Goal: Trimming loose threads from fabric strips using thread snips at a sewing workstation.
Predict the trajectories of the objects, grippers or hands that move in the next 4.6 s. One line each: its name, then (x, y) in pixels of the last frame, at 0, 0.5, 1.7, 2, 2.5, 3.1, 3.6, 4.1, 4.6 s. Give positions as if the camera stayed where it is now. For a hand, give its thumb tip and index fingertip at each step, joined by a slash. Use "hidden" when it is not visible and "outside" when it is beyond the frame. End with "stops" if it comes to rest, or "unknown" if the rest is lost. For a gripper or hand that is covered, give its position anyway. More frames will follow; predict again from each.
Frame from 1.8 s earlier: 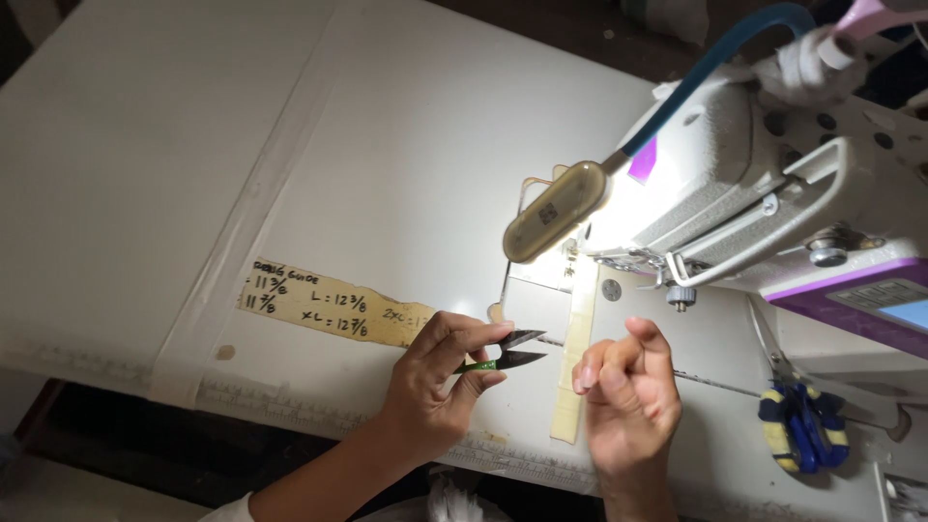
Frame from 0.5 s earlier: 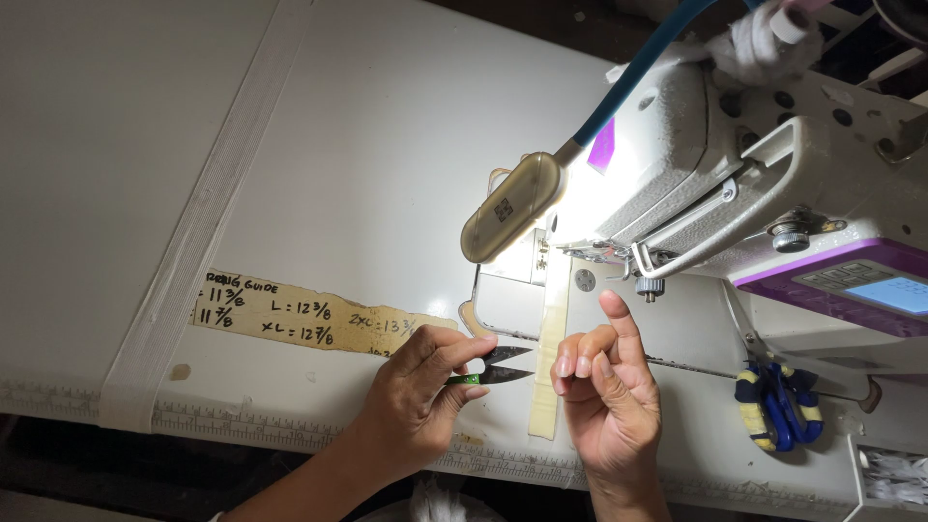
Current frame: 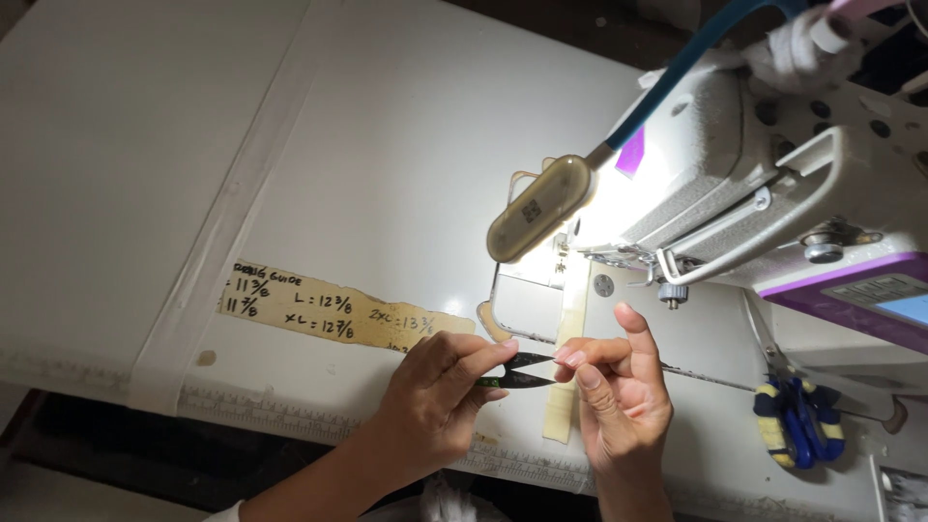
right hand: (588, 370)/(621, 308) (564, 375)/(612, 332) (560, 380)/(601, 342) (561, 379)/(598, 338) (567, 376)/(589, 332) (565, 376)/(585, 336) (563, 373)/(576, 335) (556, 384)/(596, 349) (558, 383)/(599, 353)

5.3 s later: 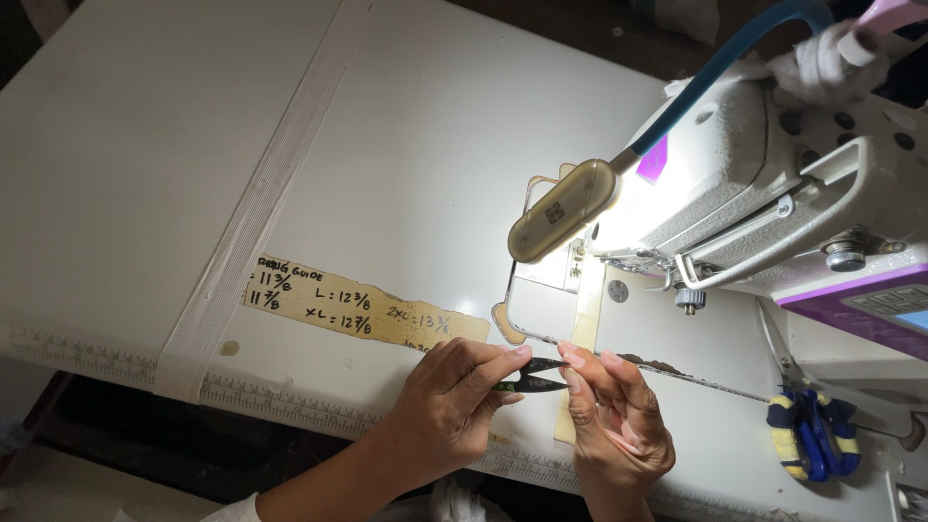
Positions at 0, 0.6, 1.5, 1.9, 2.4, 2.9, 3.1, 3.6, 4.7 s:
black thread snips with green handle: (523, 377) (523, 377) (527, 362) stops
left hand: (513, 384)/(527, 353) (513, 383)/(526, 353) (466, 367)/(524, 347) (474, 363)/(521, 341) (476, 358)/(523, 340) (473, 362)/(522, 342) (469, 361)/(521, 343) (472, 363)/(523, 341) (482, 359)/(528, 342)

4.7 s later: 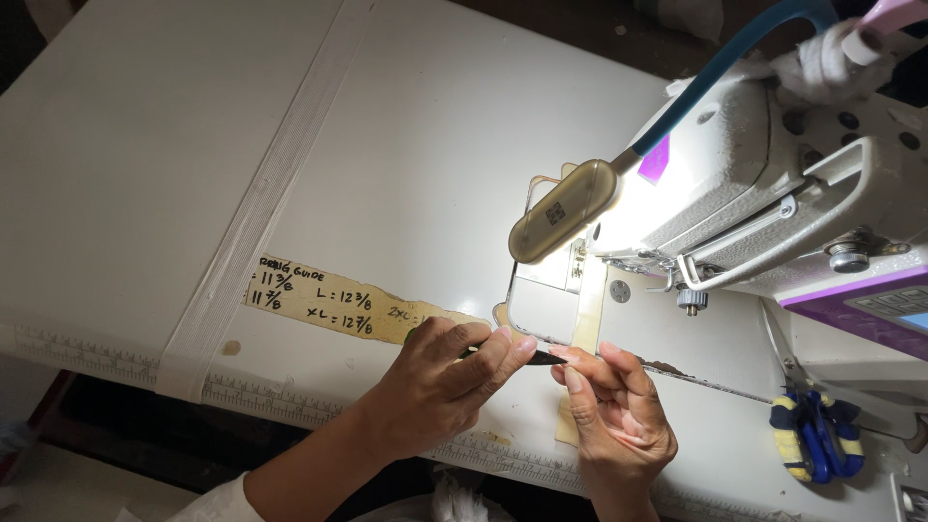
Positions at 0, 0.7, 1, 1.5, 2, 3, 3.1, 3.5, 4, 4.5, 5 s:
left hand: (485, 359)/(531, 343) (476, 359)/(530, 344) (473, 359)/(526, 344) (478, 361)/(530, 346) (513, 362)/(532, 345) (528, 368)/(543, 351) stops
right hand: (571, 382)/(605, 349) (572, 384)/(606, 350) (577, 384)/(614, 352) (575, 385)/(612, 353) (574, 383)/(614, 353) (575, 386)/(621, 363) stops

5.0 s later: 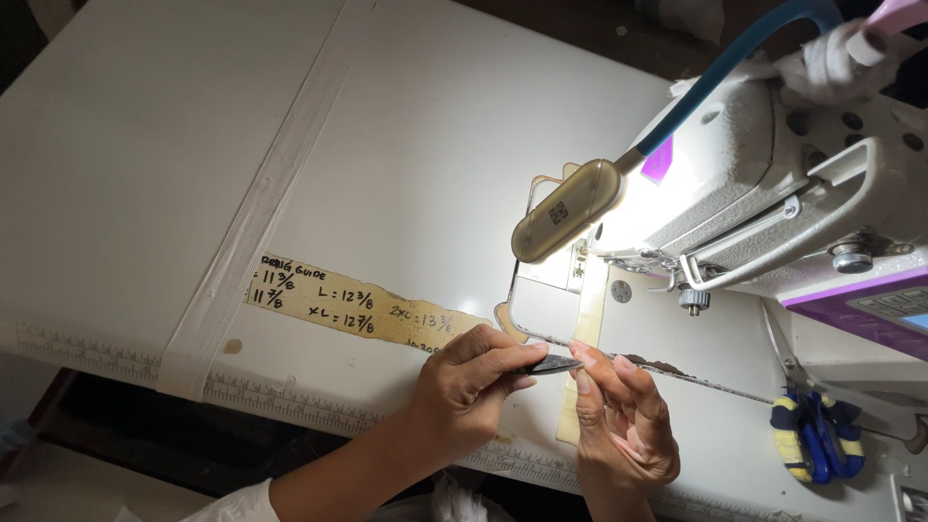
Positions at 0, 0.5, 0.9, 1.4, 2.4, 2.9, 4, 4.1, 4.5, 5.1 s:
left hand: (525, 370)/(543, 350) (519, 370)/(540, 356) (521, 369)/(542, 352) (524, 369)/(542, 350) (522, 377)/(537, 342) (525, 377)/(541, 344) (493, 369)/(546, 346) (496, 365)/(546, 345) (495, 365)/(545, 344) (499, 358)/(542, 344)
right hand: (578, 386)/(623, 368) (579, 386)/(626, 368) (580, 389)/(624, 371) (579, 386)/(620, 372) (642, 366)/(650, 307) (627, 373)/(655, 311) (593, 378)/(652, 334) (592, 378)/(651, 335) stops

